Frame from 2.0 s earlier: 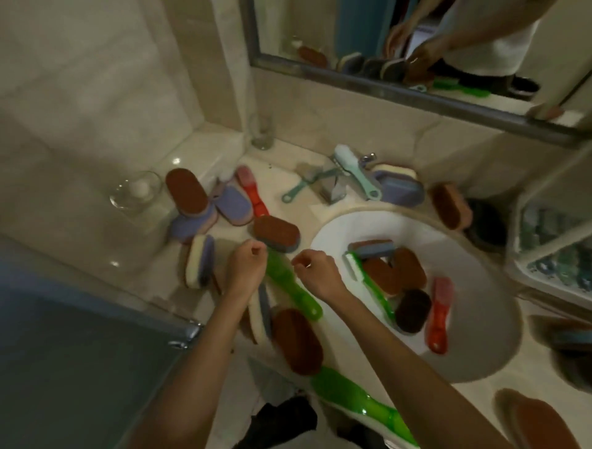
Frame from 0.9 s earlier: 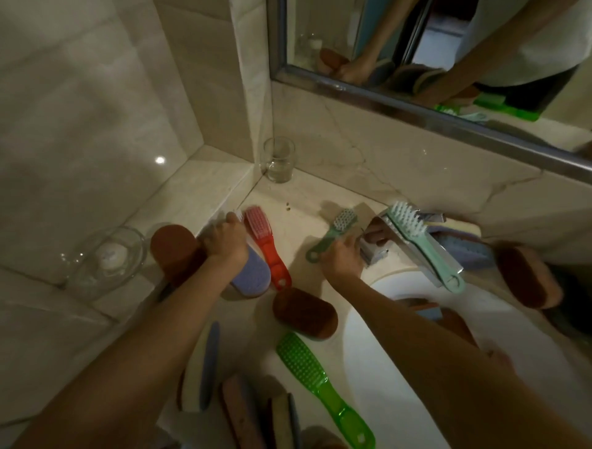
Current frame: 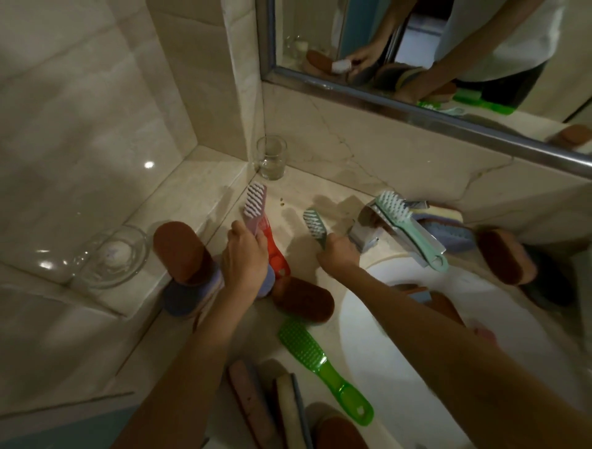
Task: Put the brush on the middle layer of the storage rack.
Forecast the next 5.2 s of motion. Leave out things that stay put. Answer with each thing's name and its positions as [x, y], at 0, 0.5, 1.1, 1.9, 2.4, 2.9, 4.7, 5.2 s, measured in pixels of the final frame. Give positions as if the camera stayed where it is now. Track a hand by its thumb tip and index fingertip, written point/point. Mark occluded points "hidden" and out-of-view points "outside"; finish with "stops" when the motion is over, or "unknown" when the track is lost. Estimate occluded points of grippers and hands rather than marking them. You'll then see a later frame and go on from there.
small pink brush: [253, 211] [464, 247] outside outside outside outside outside outside
small teal brush: [318, 231] [530, 286] outside outside outside outside outside outside
left hand: [256, 226]/[243, 224] [464, 280]/[452, 290] outside outside outside outside outside outside
right hand: [325, 250]/[328, 243] [516, 314]/[514, 300] outside outside outside outside outside outside

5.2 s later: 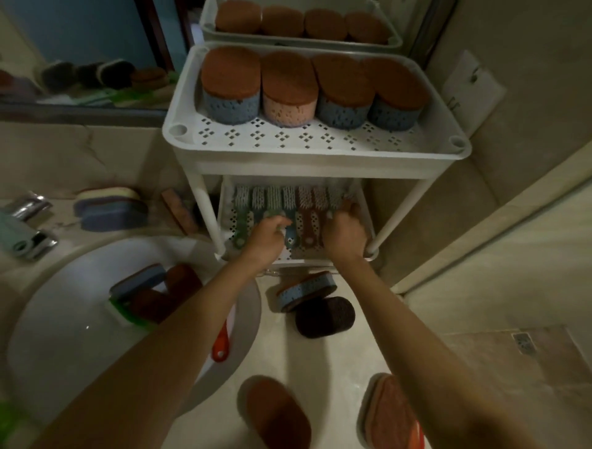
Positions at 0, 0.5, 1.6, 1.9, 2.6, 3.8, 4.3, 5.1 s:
translucent green brush: [130, 315] [130, 315] [131, 338] [130, 342] [123, 344] [159, 343] [183, 327] [183, 282]
mint brush with white bristles: hidden hidden hidden hidden hidden [221, 319] [239, 306] [261, 243]
black oval sponge: hidden [186, 328] [186, 328] [181, 331] [129, 362] stops
left hand: [276, 229]/[291, 219] [148, 335]/[161, 333] [118, 338]/[112, 343] [125, 342]/[124, 337] [112, 342]/[118, 340] [149, 340]/[153, 347] [177, 330]/[182, 326] [179, 281]/[179, 285]
right hand: [335, 219]/[350, 197] [201, 328]/[206, 335] [156, 358]/[151, 367] [169, 340]/[167, 346] [186, 318]/[184, 326] [219, 326]/[233, 310] [234, 322]/[244, 305] [273, 248]/[263, 224]

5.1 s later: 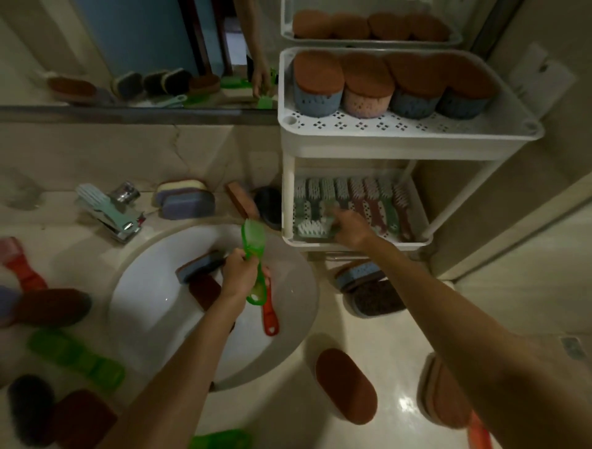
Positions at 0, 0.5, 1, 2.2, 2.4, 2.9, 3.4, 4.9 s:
translucent green brush: [254, 261] [255, 268] [273, 284] [329, 219] [329, 224] [319, 227] stops
mint brush with white bristles: [322, 228] [313, 237] hidden hidden hidden hidden hidden hidden
translucent green brush: [76, 358] [76, 358] [76, 358] [76, 358] [76, 358] [76, 358] [76, 358] [55, 270]
translucent red brush: [22, 266] [22, 266] [22, 266] [22, 266] [22, 266] [22, 266] [22, 266] [9, 262]
left hand: [253, 260]/[254, 262] [256, 263]/[258, 266] [275, 283]/[280, 282] [304, 249]/[312, 248] [302, 248]/[309, 248] [282, 260]/[292, 256] [107, 347]/[121, 339] [33, 265]/[1, 256]
right hand: [334, 233]/[323, 211] [330, 232]/[316, 232] [331, 234]/[322, 233] [308, 208]/[300, 207] [308, 212]/[300, 211] [323, 227]/[315, 221] [152, 335]/[147, 337] [59, 286]/[80, 267]

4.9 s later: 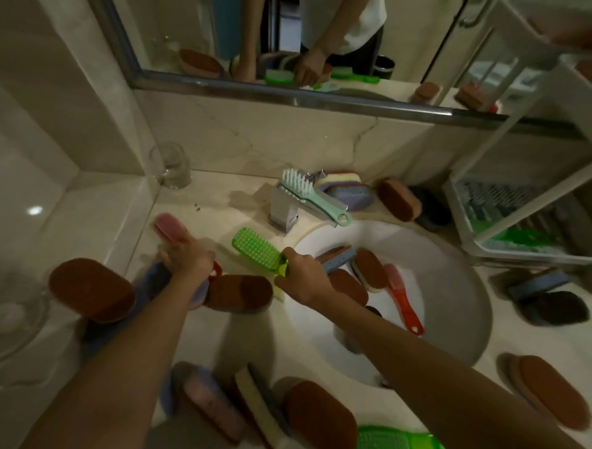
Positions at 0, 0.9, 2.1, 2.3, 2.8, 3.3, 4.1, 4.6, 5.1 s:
translucent green brush: [268, 256] [372, 242] [513, 211] [500, 213] [507, 216] [494, 214] stops
translucent red brush: [185, 243] [296, 223] [503, 254] [499, 251] [510, 248] [542, 233] [529, 220] [538, 223] [542, 226]
left hand: [212, 248]/[177, 236] [302, 247]/[290, 237] [526, 266]/[510, 255] [521, 262]/[506, 254] [531, 259]/[519, 253] [556, 242]/[549, 231] [509, 215]/[506, 206] [518, 218]/[517, 209] [489, 268]/[481, 268]
right hand: [276, 273]/[283, 255] [368, 263]/[379, 244] [514, 211]/[504, 204] [501, 213]/[488, 210] [522, 221]/[501, 213] [564, 238]/[552, 211] [565, 227]/[563, 208] [573, 228]/[581, 201] [533, 279]/[508, 271]

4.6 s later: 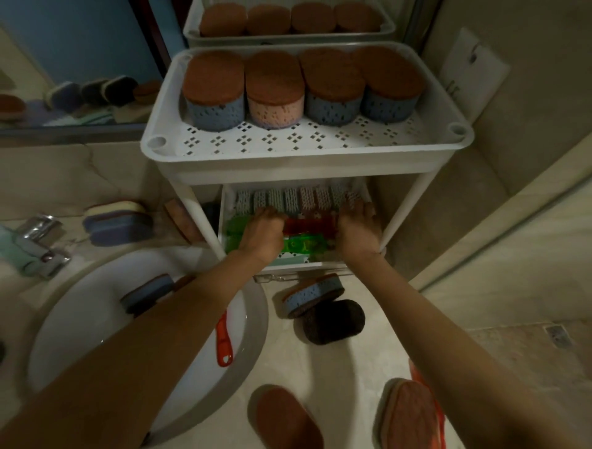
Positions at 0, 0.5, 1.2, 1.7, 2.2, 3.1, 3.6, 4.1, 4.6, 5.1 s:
mint brush with white bristles: [17, 252] [17, 252] outside outside [110, 349] [112, 340] [220, 284] [327, 254] [335, 253] [337, 255]
translucent red brush: [223, 335] [223, 335] [223, 335] [223, 335] [214, 321] [232, 317] [302, 301] [361, 306] [356, 305] [354, 307]
left hand: [273, 228]/[283, 215] [158, 305]/[170, 303] outside outside [115, 336]/[120, 333] [135, 332]/[124, 328] [220, 299]/[224, 289] [320, 251]/[311, 257] [320, 247]/[325, 244] [308, 251]/[329, 244]
right hand: [338, 228]/[346, 196] [198, 313]/[198, 301] outside/[18, 234] [6, 290]/[17, 258] [188, 347]/[199, 337] [219, 333]/[216, 332] [291, 316]/[277, 316] [361, 320]/[350, 316] [358, 315]/[348, 314] [356, 316]/[345, 314]

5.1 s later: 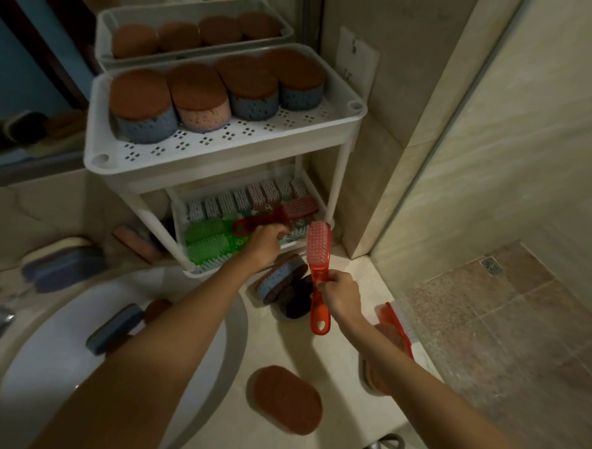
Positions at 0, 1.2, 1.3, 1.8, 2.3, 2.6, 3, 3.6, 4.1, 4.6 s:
translucent red brush: [319, 277] [288, 227] [285, 227] [279, 224] [280, 224] [280, 225] [277, 231] stops
red brush with white bristles: [398, 329] [398, 329] [398, 329] [398, 329] [398, 329] [398, 329] [398, 329] [409, 357] [403, 338] [277, 316]
left hand: [267, 240]/[285, 229] [248, 223]/[246, 218] [248, 224]/[245, 218] [247, 217]/[242, 218] [246, 219]/[245, 219] [249, 212]/[245, 220] [234, 209]/[238, 213] [307, 285]/[314, 279] [328, 335]/[336, 328] [263, 309]/[244, 296]
right hand: [321, 282]/[313, 284] [283, 232]/[285, 228] [279, 230]/[279, 226] [272, 228]/[272, 223] [278, 226]/[272, 227] [273, 225]/[276, 229] [277, 229]/[269, 235] [391, 338]/[394, 325] [416, 363]/[424, 361] [307, 354]/[295, 339]

